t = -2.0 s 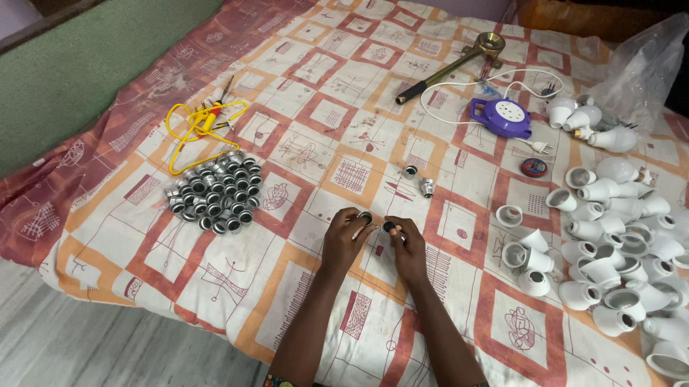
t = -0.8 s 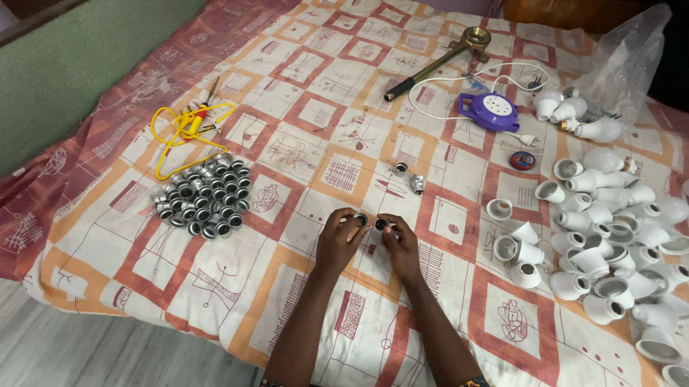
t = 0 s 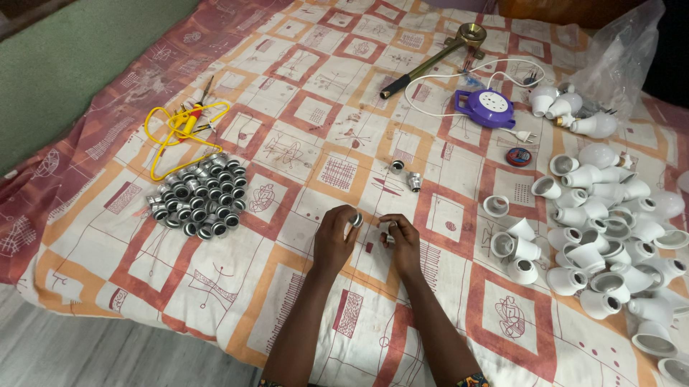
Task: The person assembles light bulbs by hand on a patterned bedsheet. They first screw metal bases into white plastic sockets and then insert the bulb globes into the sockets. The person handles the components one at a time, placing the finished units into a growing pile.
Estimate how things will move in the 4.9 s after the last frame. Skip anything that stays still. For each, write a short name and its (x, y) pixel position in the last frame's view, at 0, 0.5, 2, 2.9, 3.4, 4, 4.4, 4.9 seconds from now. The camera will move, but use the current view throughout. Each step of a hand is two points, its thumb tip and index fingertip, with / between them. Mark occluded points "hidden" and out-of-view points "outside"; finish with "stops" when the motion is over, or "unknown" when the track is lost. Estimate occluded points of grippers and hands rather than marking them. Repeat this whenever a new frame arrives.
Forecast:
silver metal bulb base: (390, 239) (389, 242) (395, 238) hidden hidden (401, 219) (387, 217) (377, 222)
left hand: (359, 224)/(353, 211) (365, 228)/(360, 213) (362, 228)/(358, 210) (362, 232)/(360, 216) (361, 229)/(356, 211) (357, 228)/(359, 211) (364, 233)/(366, 213) (364, 233)/(370, 218)
right hand: (392, 225)/(381, 221) (392, 224)/(381, 223) (394, 220)/(388, 214) (370, 231)/(376, 219) (370, 230)/(380, 213) (392, 225)/(405, 214) (380, 226)/(397, 212) (375, 230)/(385, 215)

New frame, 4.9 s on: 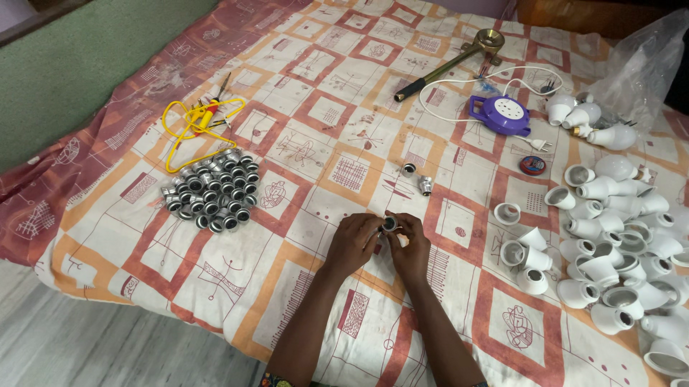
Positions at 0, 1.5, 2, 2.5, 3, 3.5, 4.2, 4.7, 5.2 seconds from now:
silver metal bulb base: hidden (351, 218) (344, 214) (268, 208) (268, 208) hidden hidden hidden hidden
silver metal bulb base: hidden (366, 225) (319, 210) (278, 197) (278, 197) hidden hidden hidden hidden
silver metal bulb base: (389, 224) (383, 232) (386, 233) (387, 232) (389, 238) hidden hidden hidden hidden
silver metal bulb base: (408, 170) (408, 170) (408, 170) (408, 170) (408, 170) (408, 170) (386, 186) (369, 199) (379, 239)
silver metal bulb base: (425, 186) (425, 186) (425, 186) (425, 186) (425, 186) (425, 186) (429, 191) (381, 201) (389, 236)
left hand: (376, 234)/(383, 220) (359, 228)/(353, 212) (349, 225)/(355, 213) (334, 224)/(336, 203) (333, 224)/(335, 213) (280, 202)/(284, 184) (427, 201)/(437, 178) (384, 211)/(379, 187) (379, 254)/(386, 223)
right hand: (387, 232)/(398, 217) (376, 242)/(382, 224) (381, 240)/(385, 228) (382, 240)/(384, 229) (383, 242)/(386, 232) (384, 238)/(385, 229) (370, 255)/(376, 251) (382, 239)/(385, 238) (379, 243)/(390, 218)

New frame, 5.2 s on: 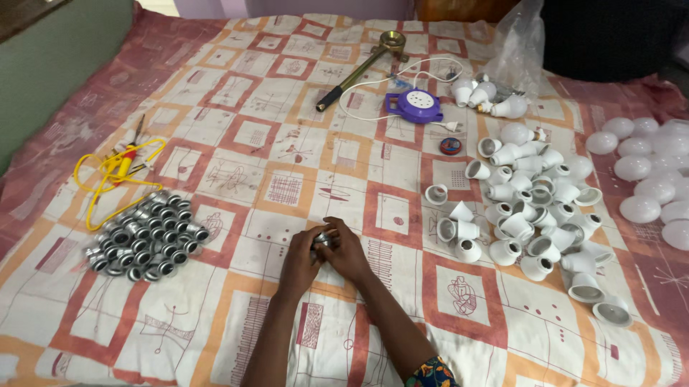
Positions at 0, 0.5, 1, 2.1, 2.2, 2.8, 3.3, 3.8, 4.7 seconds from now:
silver metal bulb base: (317, 244) (305, 241) (301, 240) (308, 240) (309, 241) (305, 239) (306, 239) (309, 241) (314, 242)
left hand: (323, 258)/(321, 227) (308, 246)/(304, 221) (308, 246)/(300, 221) (309, 248)/(303, 224) (311, 249)/(303, 224) (308, 247)/(301, 227) (309, 247)/(301, 226) (313, 249)/(306, 228) (318, 250)/(310, 230)
right hand: (319, 247)/(324, 222) (323, 245)/(325, 226) (324, 245)/(320, 226) (319, 244)/(317, 228) (319, 244)/(316, 228) (320, 244)/(331, 229) (336, 230)/(341, 221) (329, 235)/(335, 220) (319, 243)/(321, 228)

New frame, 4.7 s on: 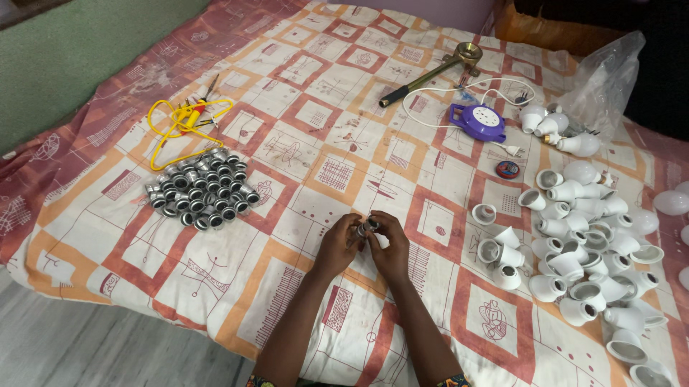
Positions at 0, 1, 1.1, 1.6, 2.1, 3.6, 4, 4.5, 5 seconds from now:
silver metal bulb base: (361, 230) (356, 228) (356, 228) (344, 225) (346, 230) (359, 227) (356, 225) stops
silver metal bulb base: (371, 224) (364, 225) (365, 225) (361, 239) (361, 233) (371, 225) (368, 225) stops
left hand: (361, 238)/(358, 217) (361, 235)/(360, 220) (360, 235)/(360, 219) (349, 226)/(347, 211) (339, 218)/(347, 215) (357, 232)/(353, 214) (351, 227)/(351, 214) stops
right hand: (366, 232)/(373, 218) (364, 235)/(369, 217) (364, 234)/(371, 216) (372, 241)/(375, 221) (359, 243)/(361, 226) (368, 229)/(374, 223) (369, 235)/(373, 218) (369, 237)/(372, 218) (370, 230)/(372, 224)

